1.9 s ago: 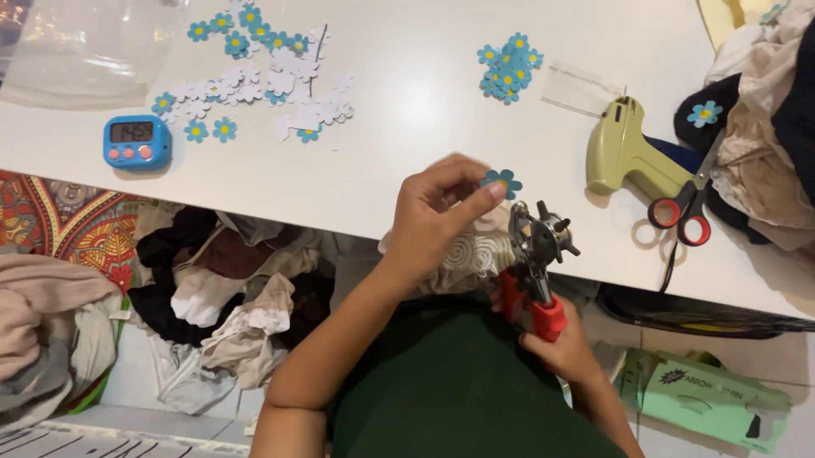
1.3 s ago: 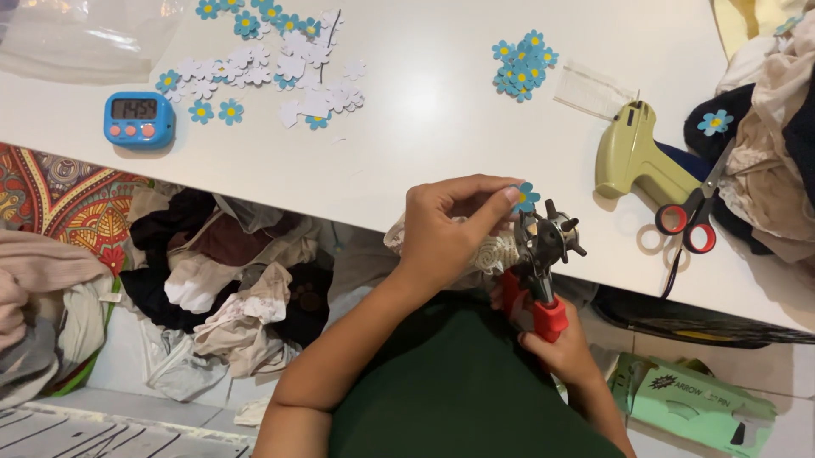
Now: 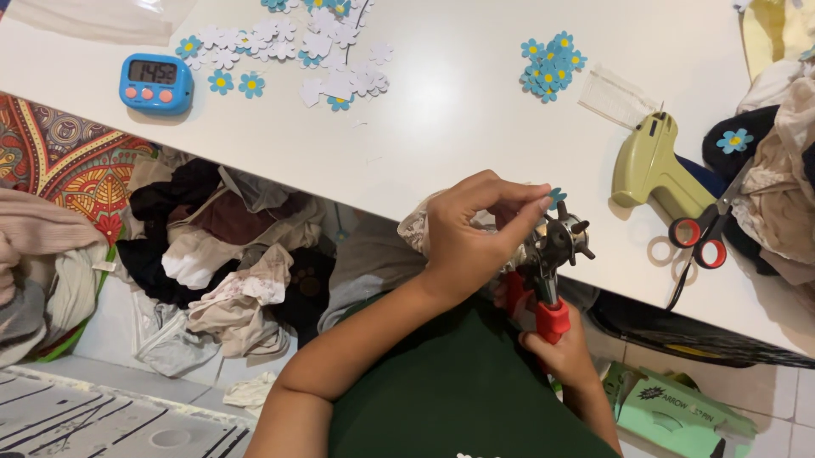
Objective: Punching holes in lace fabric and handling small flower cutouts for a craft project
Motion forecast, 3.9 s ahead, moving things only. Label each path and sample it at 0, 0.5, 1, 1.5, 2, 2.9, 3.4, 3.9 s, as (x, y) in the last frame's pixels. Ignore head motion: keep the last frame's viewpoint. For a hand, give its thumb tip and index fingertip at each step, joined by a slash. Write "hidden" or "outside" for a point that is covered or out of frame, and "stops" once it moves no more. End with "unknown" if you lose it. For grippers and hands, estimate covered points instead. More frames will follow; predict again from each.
red-handled rotary hole punch pliers: (545, 271) (547, 270) (546, 270) (538, 268) (536, 266) (528, 273) stops
left hand: (545, 199)/(546, 191) (549, 201)/(548, 191) (548, 204)/(546, 194) (543, 208)/(545, 205) (538, 201)/(536, 195) (566, 52)/(567, 46) outside (178, 49)/(187, 43)
right hand: (523, 335)/(532, 323) (529, 332)/(510, 305) (527, 331)/(504, 305) (512, 317)/(502, 300) (506, 324)/(510, 317) (515, 334)/(505, 298) (518, 336)/(502, 303) (516, 336)/(499, 301)

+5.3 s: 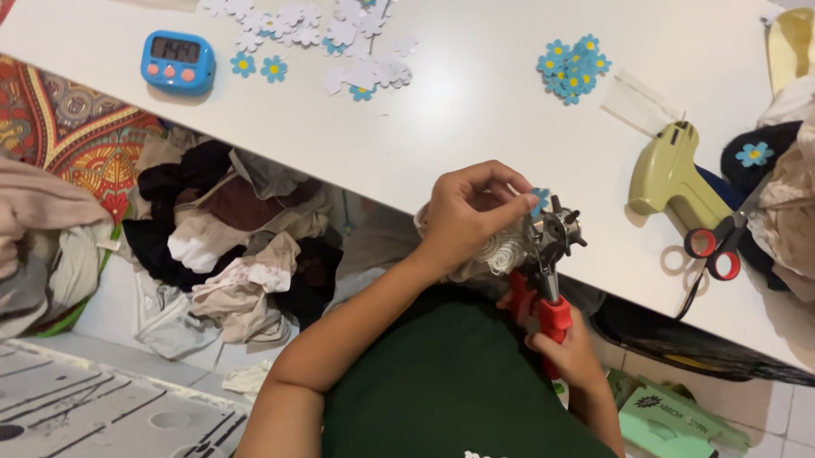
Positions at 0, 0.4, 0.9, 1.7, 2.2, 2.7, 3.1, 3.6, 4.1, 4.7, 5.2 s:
red-handled rotary hole punch pliers: (546, 271) (549, 269) (541, 270) (553, 275) (547, 275) (550, 274) (604, 324) (632, 336) (629, 318) (591, 327) (604, 335)
blue paper flower cutout: (539, 201) (521, 208) (520, 220) (550, 179) hidden hidden hidden hidden hidden hidden hidden
beige lace-trimmed garment: (486, 247) (486, 247) (486, 247) (486, 247) (486, 247) (497, 237) (504, 235) (482, 208) (474, 212) (474, 210) (501, 216)
left hand: (535, 199)/(528, 196) (529, 204)/(523, 201) (526, 203)/(527, 195) (540, 182)/(536, 173) (582, 47)/(588, 11) (492, 219)/(490, 195) (492, 216)/(492, 187) (464, 178)/(463, 160) (458, 189)/(451, 164) (457, 190)/(447, 163) (487, 182)/(491, 161)
right hand: (530, 338)/(533, 317) (534, 333)/(543, 322) (517, 322)/(521, 317) (522, 331)/(522, 314) (534, 340)/(514, 307) (535, 337)/(520, 311) (607, 378)/(615, 323) (664, 389)/(671, 375) (613, 318)/(635, 335) (578, 323)/(595, 316) (587, 352)/(585, 351)

